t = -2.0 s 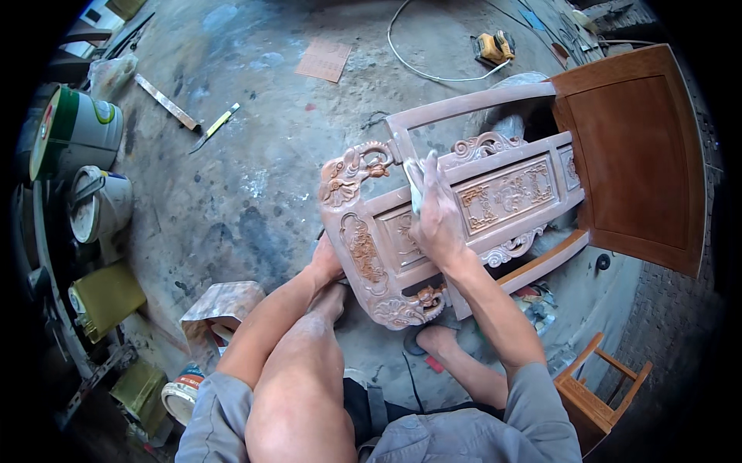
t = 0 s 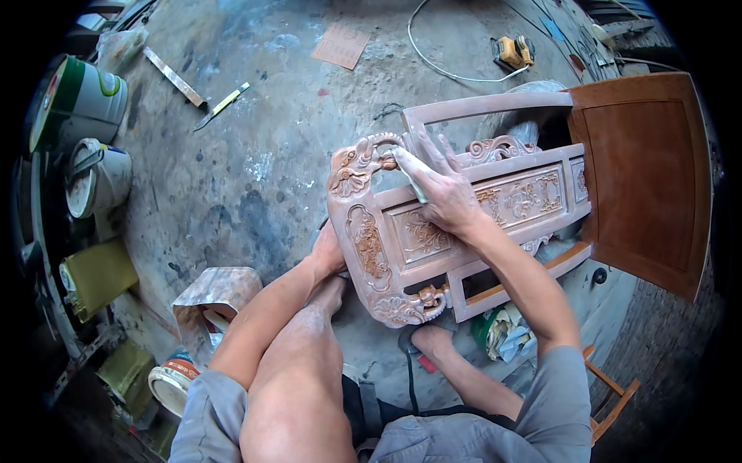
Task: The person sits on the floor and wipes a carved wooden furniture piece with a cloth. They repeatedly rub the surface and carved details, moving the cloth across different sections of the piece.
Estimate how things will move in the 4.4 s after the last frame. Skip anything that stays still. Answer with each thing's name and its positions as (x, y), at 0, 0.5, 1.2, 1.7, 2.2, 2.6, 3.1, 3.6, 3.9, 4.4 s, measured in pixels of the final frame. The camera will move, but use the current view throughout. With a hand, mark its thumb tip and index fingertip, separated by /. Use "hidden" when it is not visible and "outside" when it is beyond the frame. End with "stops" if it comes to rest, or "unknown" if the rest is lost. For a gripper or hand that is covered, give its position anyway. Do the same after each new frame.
folded pale sanding cloth: (409, 175) (409, 183) (395, 162) (411, 160) (374, 178) (374, 182) (372, 186) (351, 173) (340, 171) (354, 163)
right hand: (427, 189)/(402, 154) (424, 197)/(396, 167) (409, 178)/(386, 147) (417, 168)/(395, 135) (378, 189)/(372, 146) (370, 198)/(374, 158) (371, 198)/(373, 156) (348, 186)/(368, 148) (343, 186)/(362, 150) (347, 189)/(366, 146)

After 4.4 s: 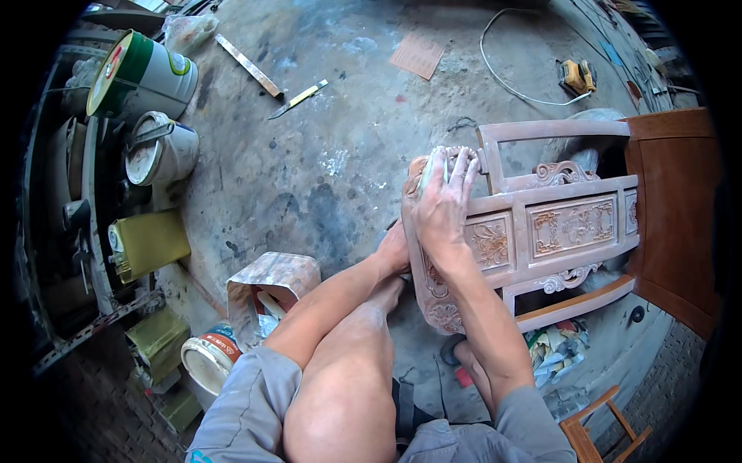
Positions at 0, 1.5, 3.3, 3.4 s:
folded pale sanding cloth: (430, 171) (412, 191) (448, 214) (431, 220)
right hand: (420, 195)/(444, 157) (425, 197)/(404, 171) (452, 225)/(429, 203) (449, 225)/(423, 207)

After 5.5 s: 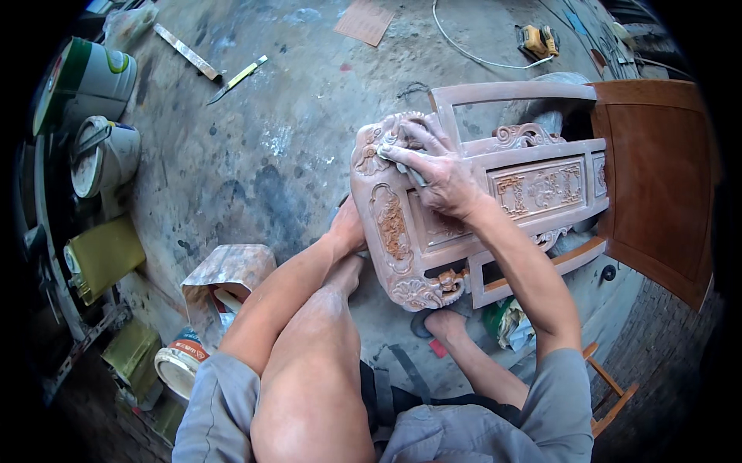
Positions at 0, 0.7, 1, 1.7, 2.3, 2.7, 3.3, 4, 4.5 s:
folded pale sanding cloth: (402, 164) (398, 201) (402, 242) (407, 275) (487, 242) (483, 248) (452, 239) (427, 235) (419, 220)
right hand: (420, 164)/(398, 151) (409, 213)/(393, 177) (402, 253)/(404, 212) (396, 277)/(415, 245) (482, 247)/(470, 231) (470, 254)/(463, 238) (460, 246)/(437, 221) (430, 253)/(433, 215) (421, 239)/(426, 203)

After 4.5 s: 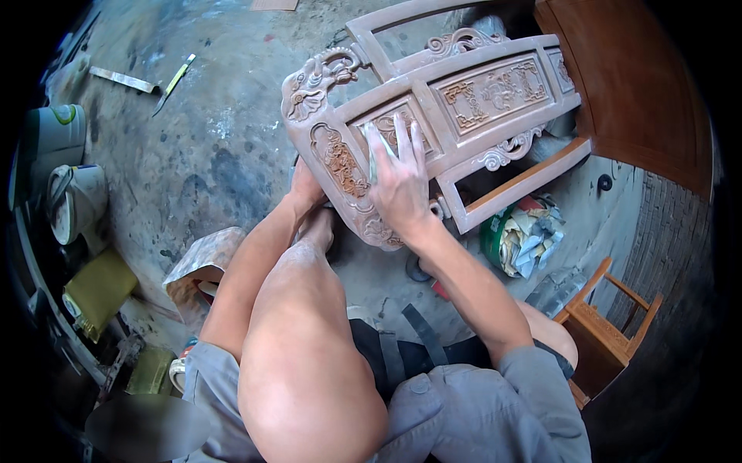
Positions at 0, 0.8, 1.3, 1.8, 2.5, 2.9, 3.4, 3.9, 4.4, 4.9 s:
folded pale sanding cloth: (373, 154) (392, 306) (434, 352) (430, 349) (452, 317) (343, 175) (354, 164) (360, 178) (355, 172) (358, 172)
left hand: (347, 164)/(343, 142) (279, 169)/(277, 141) (428, 353)/(433, 332) (422, 319)/(439, 304) (437, 312)/(470, 289) (341, 174)/(365, 148) (345, 165)/(366, 137) (352, 179)/(375, 150) (352, 175)/(374, 150) (349, 182)/(365, 154)
right hand: (382, 173)/(375, 134) (381, 325)/(391, 266) (454, 341)/(461, 314) (457, 328)/(451, 321) (456, 332)/(454, 333) (593, 296)/(597, 275) (578, 293)/(581, 264) (576, 295)/(580, 265) (573, 294)/(575, 264) (574, 289)/(578, 256)

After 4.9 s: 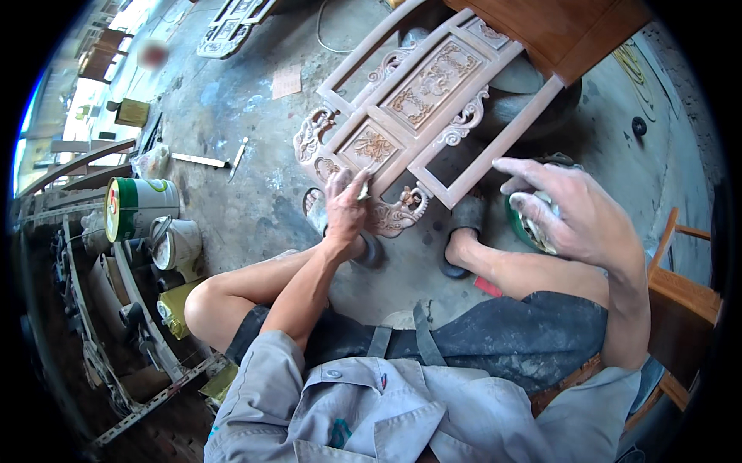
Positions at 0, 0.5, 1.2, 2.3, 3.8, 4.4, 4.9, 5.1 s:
folded pale sanding cloth: (364, 189) (381, 215) (385, 224) (389, 223) (419, 220) (409, 221) (413, 207) (415, 221)
left hand: (361, 199)/(363, 174) (377, 225)/(384, 199) (375, 227)/(394, 204) (371, 234)/(396, 207) (415, 233)/(414, 200) (399, 220)/(418, 199) (408, 218)/(413, 188) (407, 225)/(411, 194)
right hand: (520, 197)/(503, 162) (529, 189)/(514, 158) (533, 187)/(518, 158) (524, 188)/(507, 158) (522, 188)/(505, 159) stops

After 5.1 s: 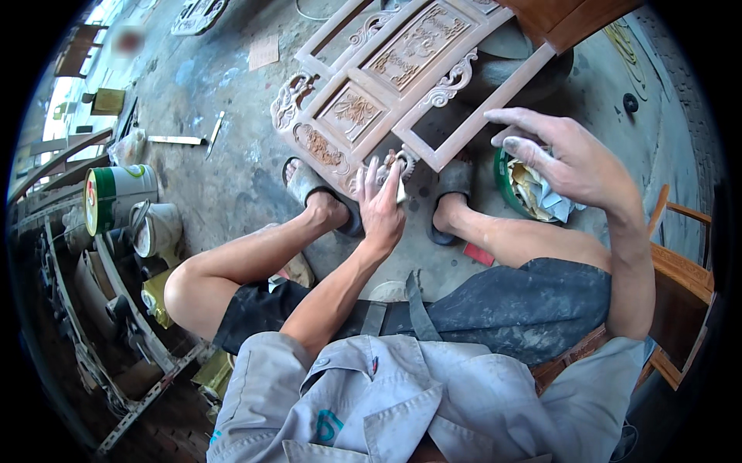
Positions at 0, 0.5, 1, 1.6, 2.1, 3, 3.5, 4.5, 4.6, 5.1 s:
folded pale sanding cloth: (400, 186) (387, 179) (389, 214) (357, 199) (369, 202) (357, 214) (361, 215) (379, 262) (379, 265) (406, 221)
left hand: (392, 191)/(394, 159) (383, 186)/(386, 156) (375, 218)/(392, 190) (345, 198)/(383, 184) (359, 199)/(395, 186) (354, 211)/(384, 197) (347, 209)/(380, 189) (369, 253)/(372, 247) (365, 254)/(367, 249) (394, 332)/(391, 319)
right hand: (512, 144)/(491, 117) (509, 147)/(490, 124) (508, 145)/(489, 119) (499, 140)/(483, 116) (496, 140)/(485, 133) (497, 143)/(478, 133) (501, 136)/(483, 118) (376, 270)/(365, 233) (374, 283)/(360, 238) (425, 226)/(391, 208)

